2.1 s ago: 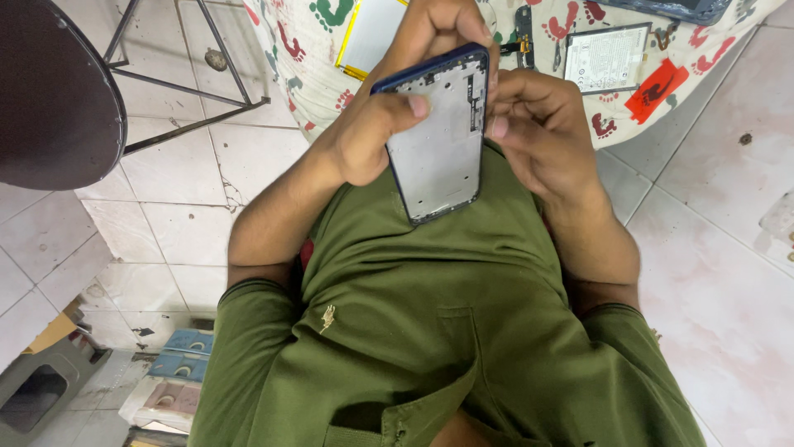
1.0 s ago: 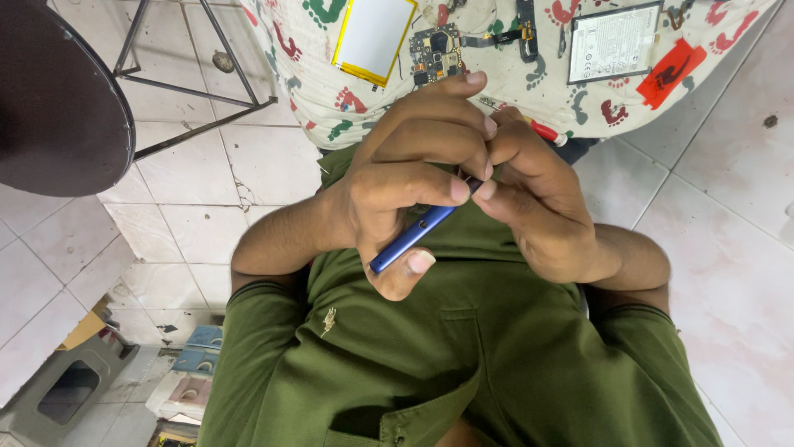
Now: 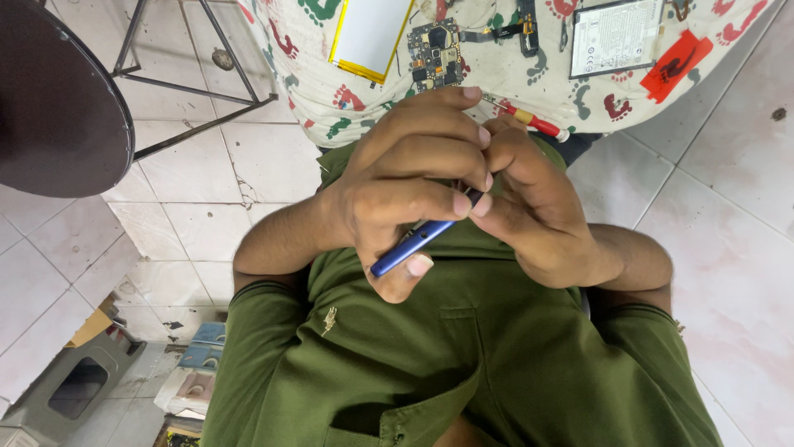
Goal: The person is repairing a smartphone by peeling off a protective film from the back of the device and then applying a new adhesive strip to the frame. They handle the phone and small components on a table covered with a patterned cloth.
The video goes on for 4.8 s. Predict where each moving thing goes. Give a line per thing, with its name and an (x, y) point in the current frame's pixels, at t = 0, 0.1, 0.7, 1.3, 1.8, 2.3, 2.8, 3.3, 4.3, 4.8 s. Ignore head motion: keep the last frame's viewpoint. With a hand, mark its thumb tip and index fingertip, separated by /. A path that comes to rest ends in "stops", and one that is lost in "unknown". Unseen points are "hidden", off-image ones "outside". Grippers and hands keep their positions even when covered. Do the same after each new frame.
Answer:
blue smartphone frame with silver plate: (429, 231) (428, 214) (418, 183) (417, 179) (422, 181) (421, 174) (420, 172) (420, 171) (420, 166) (431, 175)
left hand: (428, 258)/(453, 200) (418, 246)/(443, 179) (391, 215)/(410, 123) (390, 196)/(416, 105) (395, 208)/(418, 116) (391, 190)/(421, 95) (390, 182)/(422, 87) (391, 179)/(421, 83) (387, 174)/(420, 80) (393, 154)/(443, 73)
right hand: (476, 205)/(478, 189) (474, 200)/(485, 167) (478, 176)/(494, 142) (481, 172)/(492, 138) (485, 168)/(491, 142) (482, 164)/(492, 129) (483, 163)/(494, 126) (478, 163)/(492, 130) (480, 159)/(494, 128) (493, 146)/(487, 126)

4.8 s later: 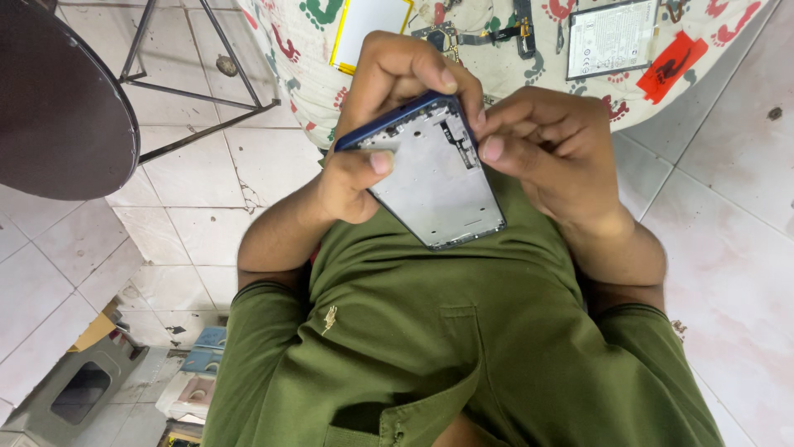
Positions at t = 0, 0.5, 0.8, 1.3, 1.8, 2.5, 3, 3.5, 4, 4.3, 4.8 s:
blue smartphone frame with silver plate: (427, 174) (431, 151) (434, 158) (435, 168) (437, 169) (454, 167) (449, 163) (448, 164) (437, 170) (439, 175) (444, 185)
small blue side button piece: hidden hidden hidden hidden (509, 116) (494, 152) (492, 149) (501, 152) (490, 151) (492, 159) hidden
left hand: (388, 153)/(437, 75) (400, 120)/(454, 44) (401, 135)/(456, 60) (410, 137)/(467, 81) (420, 130)/(472, 69) (483, 153)/(476, 142) (474, 152)/(473, 133) (468, 159)/(476, 116) (445, 141)/(420, 58) (451, 144)/(422, 42) (451, 162)/(485, 106)
right hand: (490, 146)/(484, 128) (485, 107)/(476, 104) (482, 114)/(481, 108) (491, 128)/(493, 125) (519, 109)/(525, 104) (490, 150)/(515, 137) (499, 154)/(511, 136) (509, 159)/(520, 146) (495, 164)/(504, 158) (495, 167)/(507, 164) (503, 180)/(505, 160)

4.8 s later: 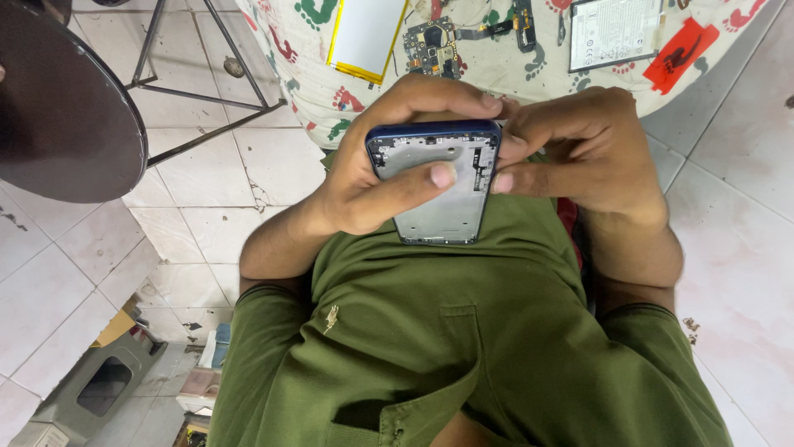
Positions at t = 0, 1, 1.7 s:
left hand: (443, 163)/(476, 105) (424, 174)/(482, 156) (420, 166)/(482, 139)

